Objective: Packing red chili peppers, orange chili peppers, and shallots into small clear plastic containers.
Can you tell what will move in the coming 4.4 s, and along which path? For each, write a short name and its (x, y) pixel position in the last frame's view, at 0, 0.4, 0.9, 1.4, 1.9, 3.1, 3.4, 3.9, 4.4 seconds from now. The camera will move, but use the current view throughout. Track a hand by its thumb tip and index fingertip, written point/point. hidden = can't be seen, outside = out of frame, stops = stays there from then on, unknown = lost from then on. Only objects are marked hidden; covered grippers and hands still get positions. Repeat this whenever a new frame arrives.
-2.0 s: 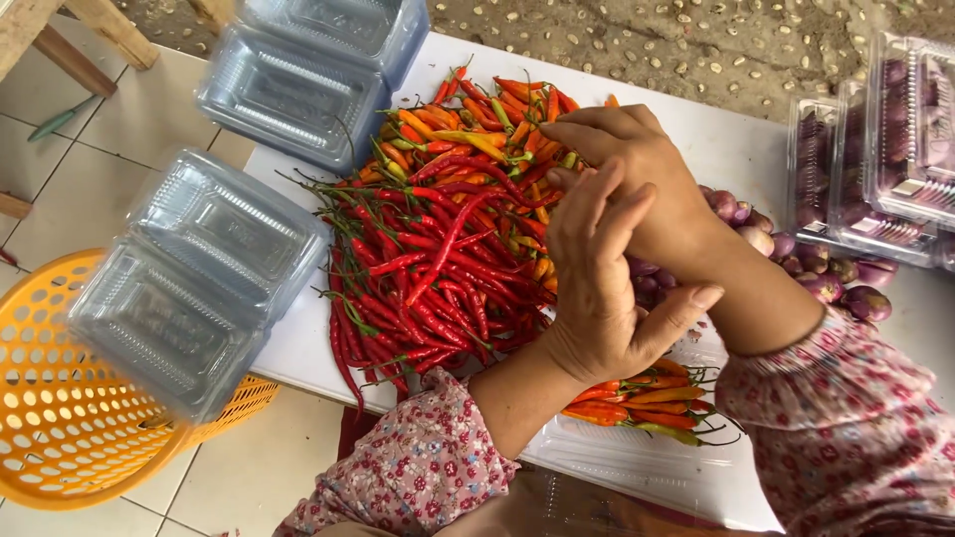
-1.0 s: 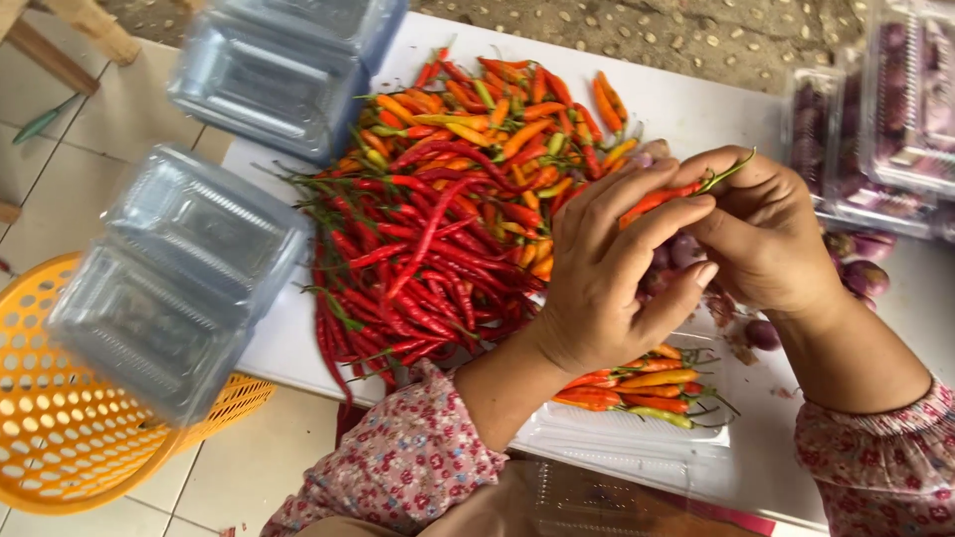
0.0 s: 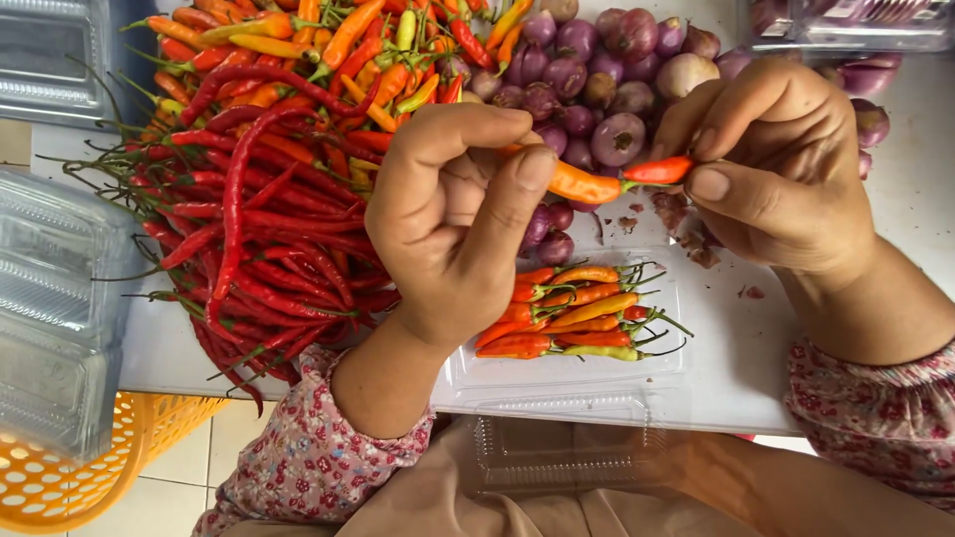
orange chili pepper: (575, 180) (502, 148) (538, 170) (639, 217) (603, 274) (590, 273) (588, 273) (631, 283) (631, 283)
left hand: (533, 161)/(509, 129) (460, 164)/(433, 117) (517, 171)/(508, 134) (628, 213)/(612, 192) (583, 212)/(589, 191) (590, 209)/(600, 185) (583, 210)/(598, 177) (640, 243)/(643, 238) (571, 337)/(598, 310)
right hand: (693, 184)/(712, 151) (569, 331)/(563, 330) (624, 293)/(636, 283) (616, 223)/(628, 199) (599, 284)/(595, 256) (583, 245)/(608, 232) (583, 244)/(593, 229) (671, 252)/(670, 218) (688, 428)/(669, 379)

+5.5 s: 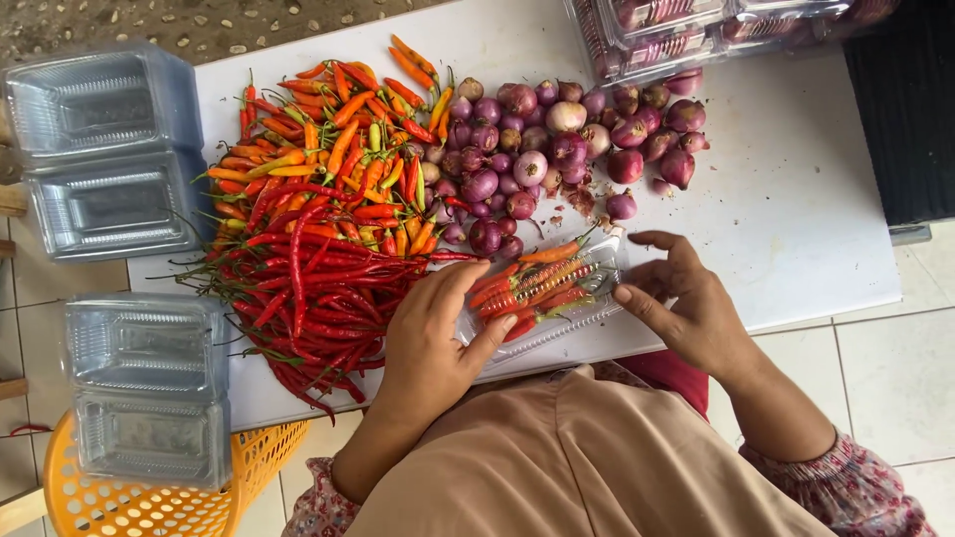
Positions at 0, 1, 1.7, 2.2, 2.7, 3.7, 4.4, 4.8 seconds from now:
orange chili pepper: (549, 254) (548, 250) (539, 247) (537, 250) (538, 255) (538, 260) (531, 257) (528, 262)
left hand: (512, 318)/(486, 263) (498, 306)/(479, 264) (493, 308)/(472, 266) (485, 311)/(467, 271) (490, 337)/(460, 293) (486, 334)/(458, 294) (485, 331)/(457, 291) (485, 325)/(454, 279)
right hand: (613, 293)/(631, 243) (610, 238)/(606, 226) (614, 257)/(601, 217) (581, 244)/(577, 228) (564, 265)/(565, 246) (563, 279)/(571, 265) (551, 269)/(563, 256) (553, 265)/(562, 254)

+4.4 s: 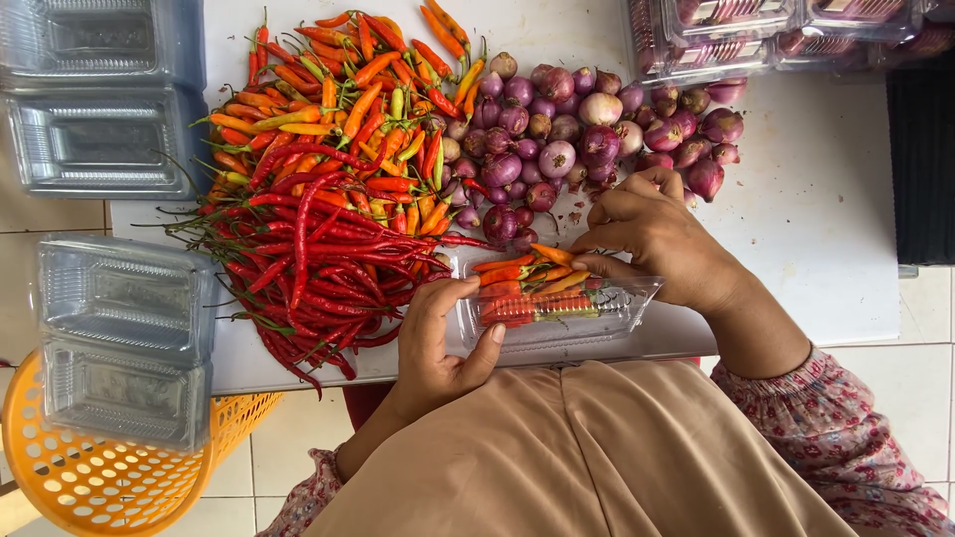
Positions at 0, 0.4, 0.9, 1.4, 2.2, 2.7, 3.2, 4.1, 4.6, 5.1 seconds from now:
clear plastic clamshell container: (552, 301) (552, 298) (554, 292) (564, 302) (573, 314) (571, 313) (569, 309) (574, 316) (650, 291) (816, 252)
orange chili pepper: (552, 254) (548, 259) (560, 258) (565, 267) (579, 277) (567, 279) (570, 278) hidden hidden hidden
left hand: (497, 324)/(472, 281) (497, 318)/(471, 268) (505, 304)/(484, 257) (520, 326)/(494, 267) (518, 362)/(467, 282) (518, 357)/(479, 285) (513, 336)/(463, 272) (518, 330)/(490, 282) (610, 319)/(597, 274) (807, 240)/(840, 194)
right hand: (570, 267)/(582, 255) (572, 264)/(582, 253) (635, 239)/(630, 216) (637, 257)/(627, 226) (626, 286)/(613, 265) (592, 293)/(600, 276) (648, 240)/(641, 230) (644, 287)/(647, 260) (752, 269)/(730, 254) (885, 314)/(900, 288)

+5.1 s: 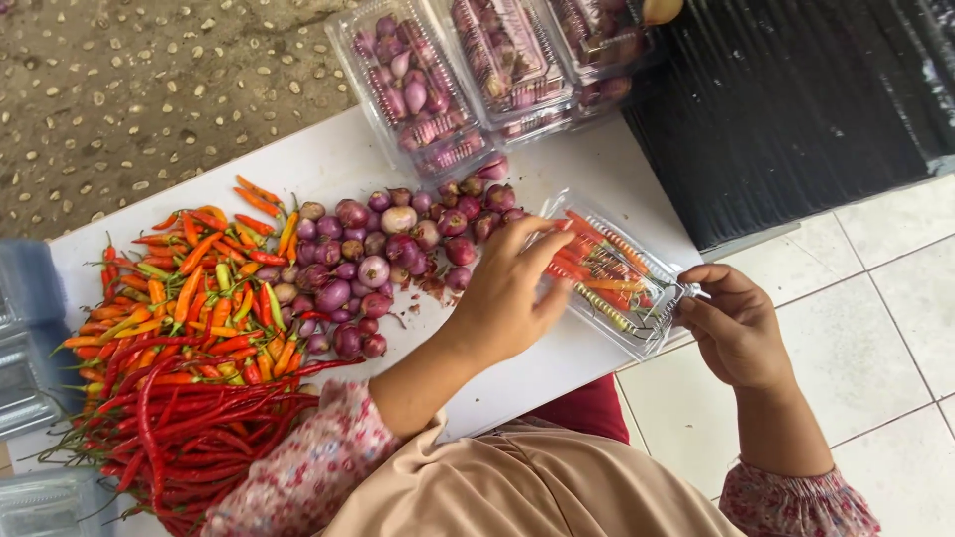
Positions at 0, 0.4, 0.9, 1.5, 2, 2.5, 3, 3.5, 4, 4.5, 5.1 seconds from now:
clear plastic clamshell container: (609, 273) (651, 241) (660, 209) (650, 199) (646, 194) (632, 189) (632, 189) (632, 189) (618, 180) (619, 182) (612, 184)
left hand: (563, 278)/(571, 235) (668, 247)/(638, 176) (688, 219)/(642, 142) (673, 210)/(635, 139) (687, 200)/(646, 121) (646, 273)/(637, 192) (648, 293)/(634, 198) (584, 361)/(583, 297) (567, 399)/(576, 347) stops
right hand: (686, 304)/(686, 279) (695, 284)/(702, 261) (689, 259)/(702, 229) (675, 270)/(701, 229) (654, 264)/(682, 224) (669, 267)/(688, 233) (675, 269)/(688, 239) (638, 241)/(668, 214) (577, 204)/(617, 134) (588, 205)/(619, 135) (574, 183)/(608, 142)

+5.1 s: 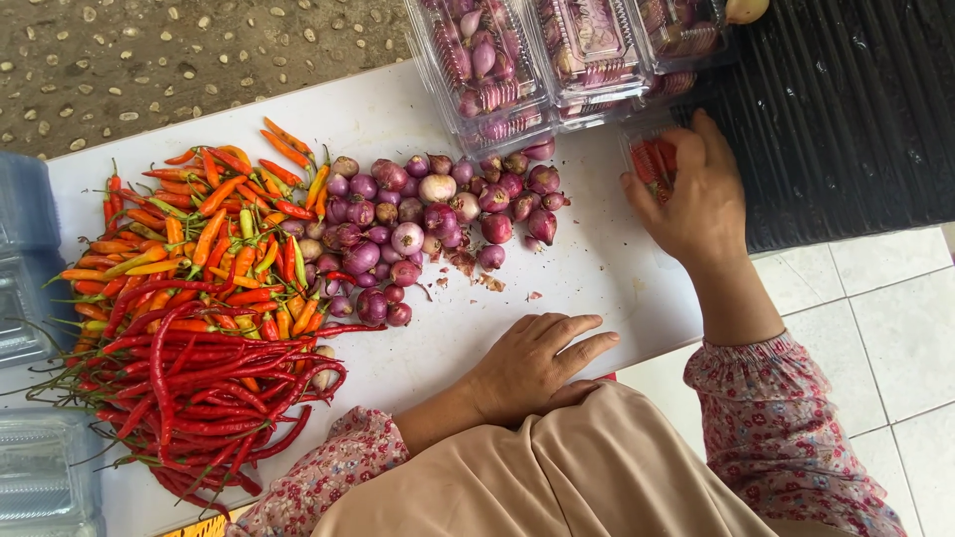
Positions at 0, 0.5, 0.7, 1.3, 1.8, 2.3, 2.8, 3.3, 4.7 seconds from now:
left hand: (601, 383)/(616, 336) (599, 382)/(614, 337) (598, 383)/(612, 337) (596, 383)/(610, 338) (592, 381)/(607, 338) (590, 379)/(606, 337) (586, 379)/(603, 337) (585, 375)/(594, 335) (549, 342)/(576, 341)
right hand: (626, 172)/(670, 135) (626, 187)/(647, 167) (613, 202)/(638, 176) (639, 245)/(663, 188) (652, 248)/(656, 189) (656, 251)/(677, 195) (616, 233)/(670, 174) (607, 183)/(646, 126) (641, 175)/(644, 159)

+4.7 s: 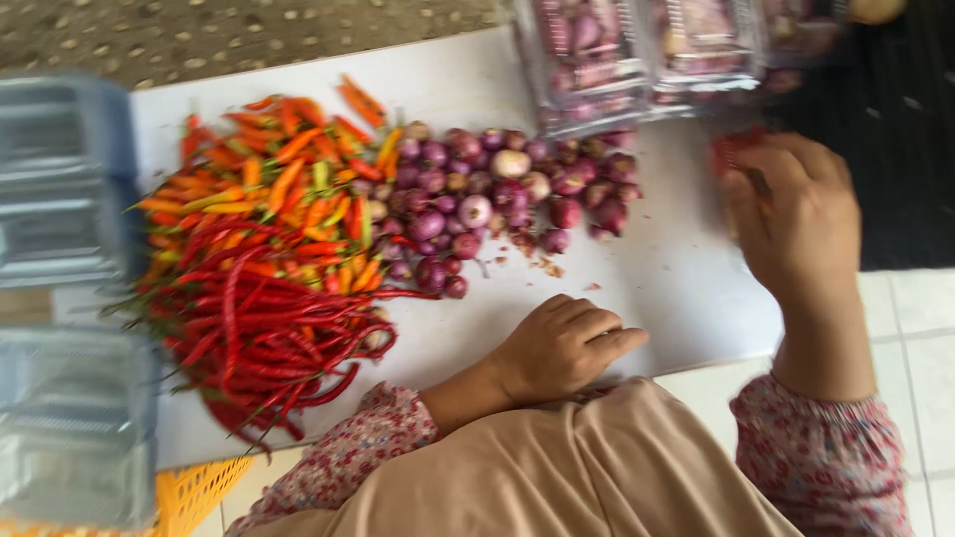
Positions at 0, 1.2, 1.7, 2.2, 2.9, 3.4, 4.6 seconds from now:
clear plastic clamshell container: (75, 430) outside outside outside (39, 419) (468, 347) (478, 372)
left hand: (609, 335)/(638, 338) (120, 398)/(98, 389) (129, 388)/(121, 371) outside (13, 526)/(12, 529) (360, 406)/(256, 359) (435, 434)/(437, 407)
right hand: (733, 175)/(738, 158) (198, 371)/(174, 354) (210, 357)/(186, 344) (120, 407)/(98, 388) (339, 240)/(306, 203) (505, 250)/(478, 234) (611, 242)/(623, 214)

